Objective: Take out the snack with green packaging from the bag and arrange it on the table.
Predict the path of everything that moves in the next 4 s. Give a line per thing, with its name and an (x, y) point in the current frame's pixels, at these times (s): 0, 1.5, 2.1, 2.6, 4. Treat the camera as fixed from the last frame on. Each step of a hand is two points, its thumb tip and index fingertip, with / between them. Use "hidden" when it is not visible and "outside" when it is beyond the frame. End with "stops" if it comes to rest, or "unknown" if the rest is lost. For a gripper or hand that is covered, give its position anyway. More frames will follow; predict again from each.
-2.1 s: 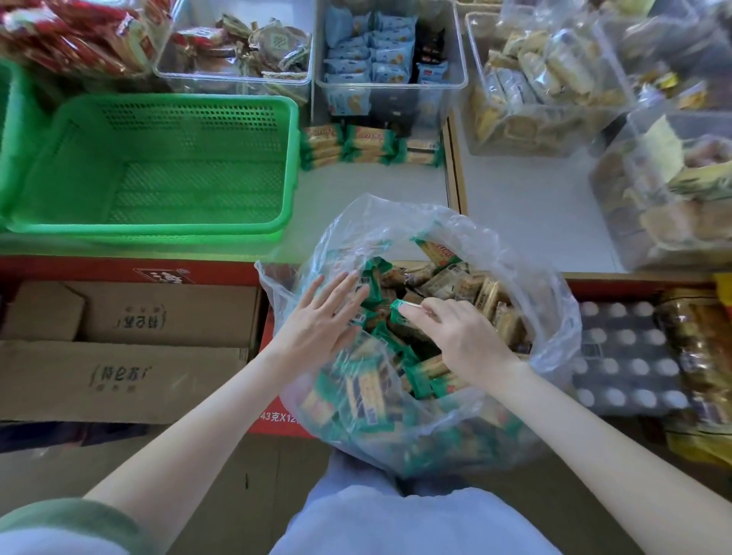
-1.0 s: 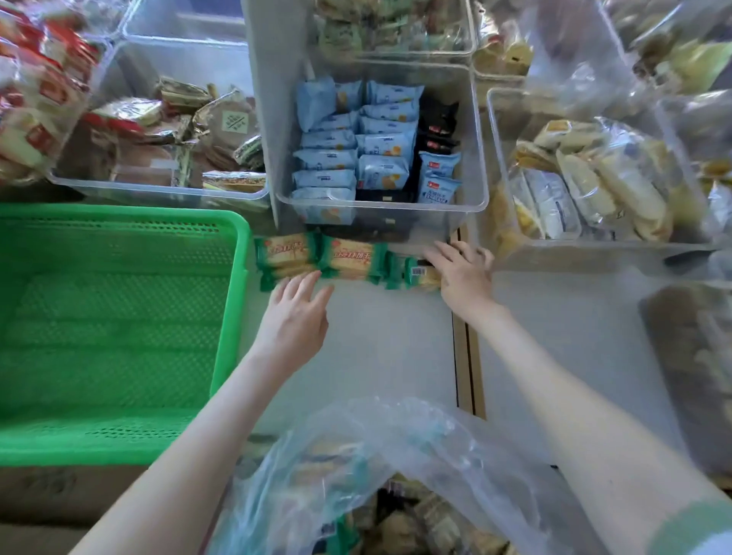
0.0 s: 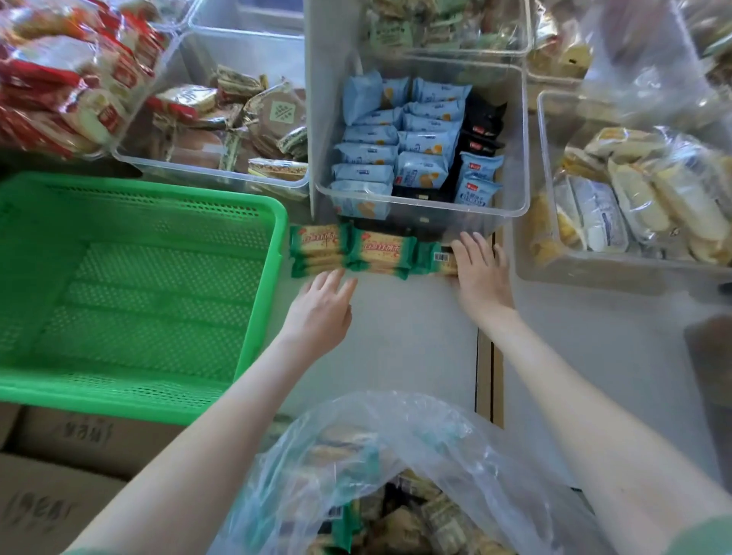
green cracker packet: hidden outside (334, 363) (316, 298) (273, 367)
left hand: (335, 317)/(342, 289) (226, 523)/(234, 457) (252, 339)/(253, 292) (258, 342)/(262, 288) outside/(288, 544)
right hand: (462, 273)/(459, 242) outside (371, 390)/(340, 348) (331, 306)/(312, 285) outside

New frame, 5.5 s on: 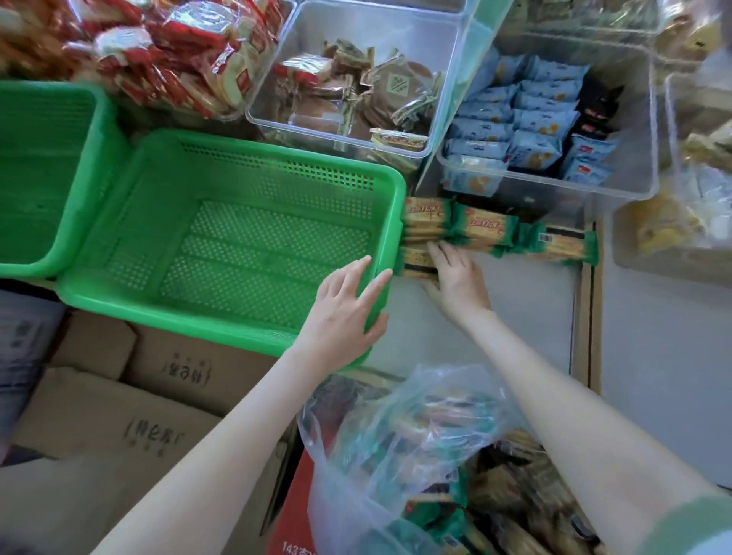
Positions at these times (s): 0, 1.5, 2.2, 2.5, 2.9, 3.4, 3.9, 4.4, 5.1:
green cracker packet: hidden (474, 324) (424, 262) stops
green cracker packet: hidden (448, 463) (448, 463) (448, 463) (437, 462) (474, 504) (539, 361) (477, 277) (490, 299)
left hand: (381, 313)/(380, 279) (387, 323)/(388, 286) (466, 416)/(473, 388) (439, 447)/(447, 401) (406, 443)/(436, 405) (426, 470)/(428, 418) (408, 345)/(415, 307) (391, 302)/(391, 269) (392, 490)/(420, 425)
right hand: (425, 275)/(434, 240) (484, 350)/(477, 306) (466, 303)/(461, 268) (476, 451)/(480, 435) (414, 477)/(456, 445) (491, 549)/(472, 489) (558, 397)/(545, 342) (500, 301)/(482, 272) (445, 503)/(447, 474)

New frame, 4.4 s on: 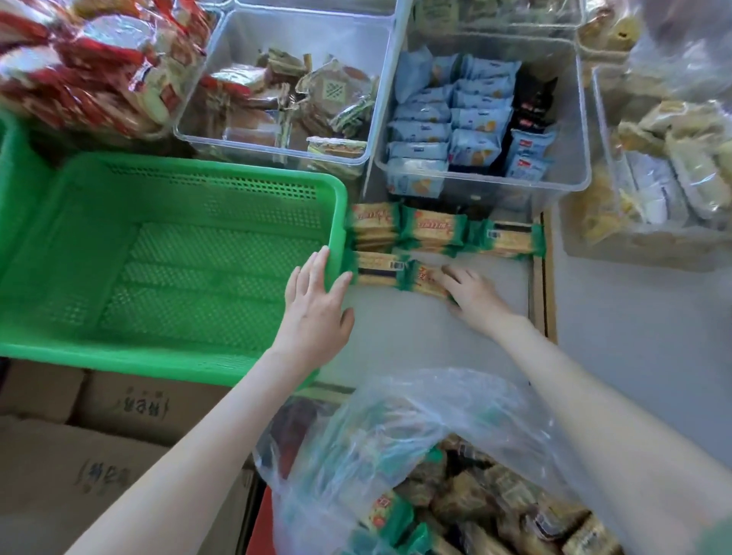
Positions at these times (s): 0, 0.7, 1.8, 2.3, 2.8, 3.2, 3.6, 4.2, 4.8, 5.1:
green cracker packet: (431, 279) (433, 304) (433, 304) hidden hidden hidden hidden hidden hidden hidden
green cracker packet: (383, 513) (383, 513) (489, 357) (434, 270) (437, 275) (437, 275) (437, 275) (437, 275) hidden hidden
green cracker packet: outside outside outside outside outside outside outside (521, 466) (434, 269) (444, 273)
left hand: (341, 314)/(340, 280) (355, 510)/(379, 439) (342, 352)/(336, 319) (337, 314)/(338, 283) (359, 395)/(358, 366) (395, 546)/(408, 490) outside/(418, 524) (382, 466)/(385, 435) (339, 294)/(343, 286) (336, 313)/(338, 306)
right hand: (455, 301)/(436, 273) (403, 520)/(403, 489) (505, 380)/(490, 341) (449, 284)/(435, 256) (453, 437)/(440, 405) outside outside (497, 474)/(540, 437) (435, 281)/(434, 242) (453, 320)/(451, 269)

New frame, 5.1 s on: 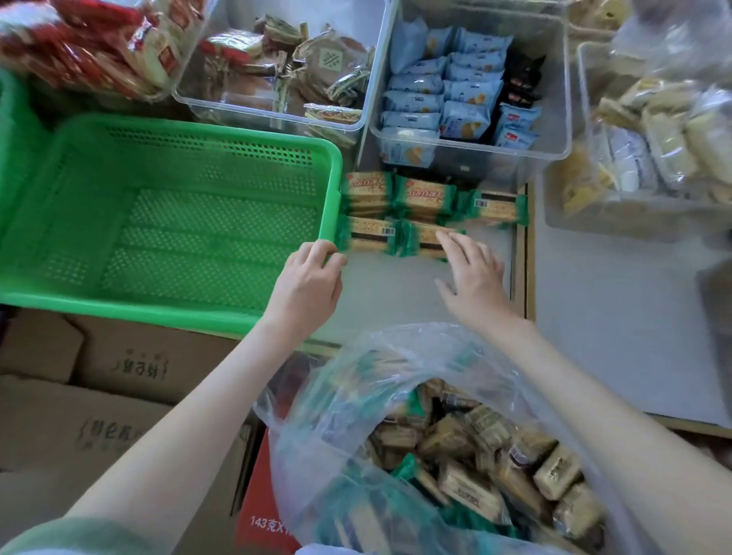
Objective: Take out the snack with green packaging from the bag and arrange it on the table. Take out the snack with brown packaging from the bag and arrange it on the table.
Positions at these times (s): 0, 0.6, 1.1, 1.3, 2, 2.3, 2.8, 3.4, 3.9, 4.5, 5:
brown snack packet: hidden hidden (514, 481) (581, 379) (551, 243) (558, 243) stops
brown snack packet: hidden hidden hidden hidden hidden hidden hidden (442, 456) (576, 309) (559, 291) (559, 291)
left hand: (332, 269)/(333, 264) (359, 473)/(369, 439) (372, 447)/(383, 413) (407, 383)/(412, 351) (461, 263)/(462, 253) (476, 296)/(478, 288) (399, 417)/(425, 381) (408, 409)/(413, 372) (481, 326)/(470, 302) (484, 347)/(480, 324) (430, 458)/(447, 414)
right hand: (440, 278)/(440, 231) (461, 510)/(443, 455) (506, 478)/(525, 436) (583, 376)/(591, 359) (560, 246)/(563, 243) (574, 266)/(589, 243) (475, 488)/(447, 449) (483, 458)/(459, 441) (568, 314)/(585, 312) (557, 327)/(563, 291) (523, 489)/(507, 446)

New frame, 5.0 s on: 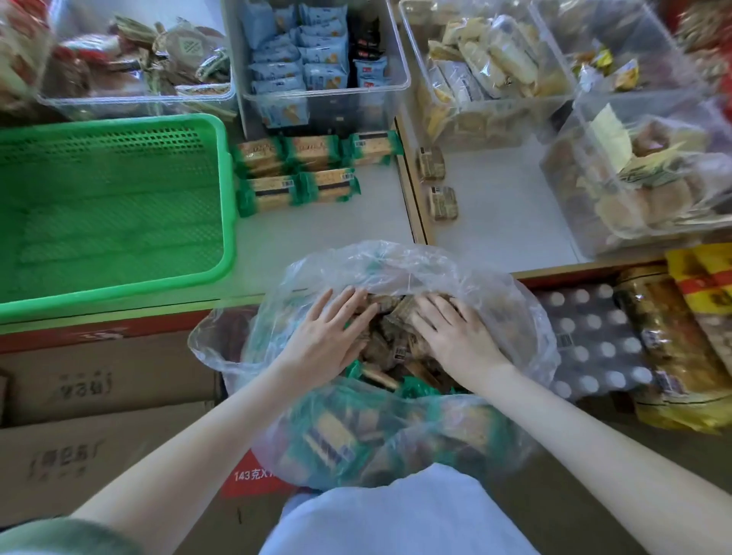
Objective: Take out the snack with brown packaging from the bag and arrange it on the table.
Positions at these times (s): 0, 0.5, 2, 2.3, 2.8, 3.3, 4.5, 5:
brown snack packet: (409, 317) (415, 309) (453, 235) stops
brown snack packet: hidden hidden hidden hidden (445, 219) (442, 158) (433, 158) (433, 158)
left hand: (364, 340)/(370, 305) (346, 328)/(355, 291) (380, 274)/(376, 257) (367, 293)/(371, 263) (364, 251)/(360, 237) (372, 216)/(372, 201) (330, 331)/(327, 300) (341, 311)/(331, 293)
right hand: (446, 345)/(426, 316) (452, 309)/(425, 281) (426, 260)/(421, 239) (426, 308)/(400, 283) (434, 218)/(442, 208) (438, 160)/(467, 151) (414, 336)/(398, 319) (398, 321)/(378, 290)

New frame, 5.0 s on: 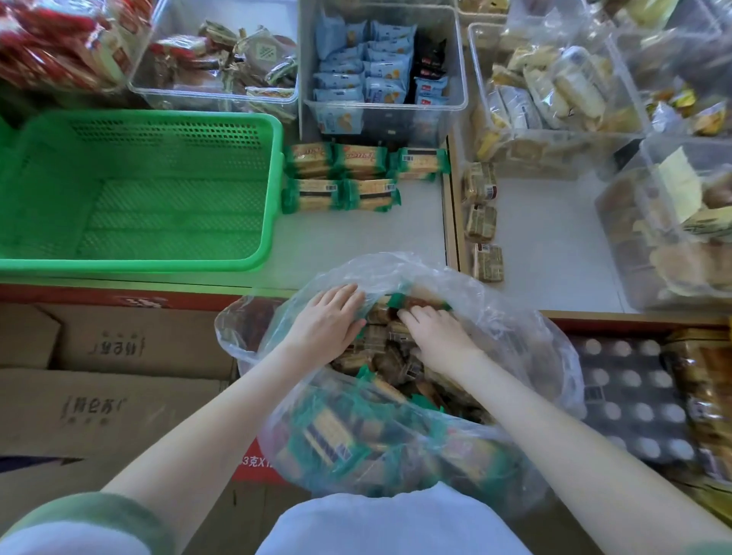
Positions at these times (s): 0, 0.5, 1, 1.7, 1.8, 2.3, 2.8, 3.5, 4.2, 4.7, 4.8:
brown snack packet: (406, 332) (420, 325) (486, 215) (481, 220) stops
brown snack packet: hidden hidden hidden hidden hidden (363, 358) (463, 270) (465, 265) (487, 266) stops
left hand: (360, 319)/(354, 300) (379, 290)/(376, 268) (419, 248)/(419, 248) (367, 316)/(371, 297) (353, 333)/(354, 308) (326, 360)/(327, 327) (389, 322)/(387, 296) (390, 318)/(390, 296) (370, 334)/(372, 298) (325, 326)/(327, 303) (314, 330)/(326, 303)
right hand: (416, 339)/(401, 305) (432, 336)/(420, 312) (501, 206)/(499, 201) (385, 337)/(372, 328) (380, 363)/(368, 356) (385, 360)/(365, 340) (485, 260)/(496, 246) (458, 252)/(483, 245) (446, 275)/(449, 249) (378, 350)/(363, 333) (383, 350)/(361, 329)

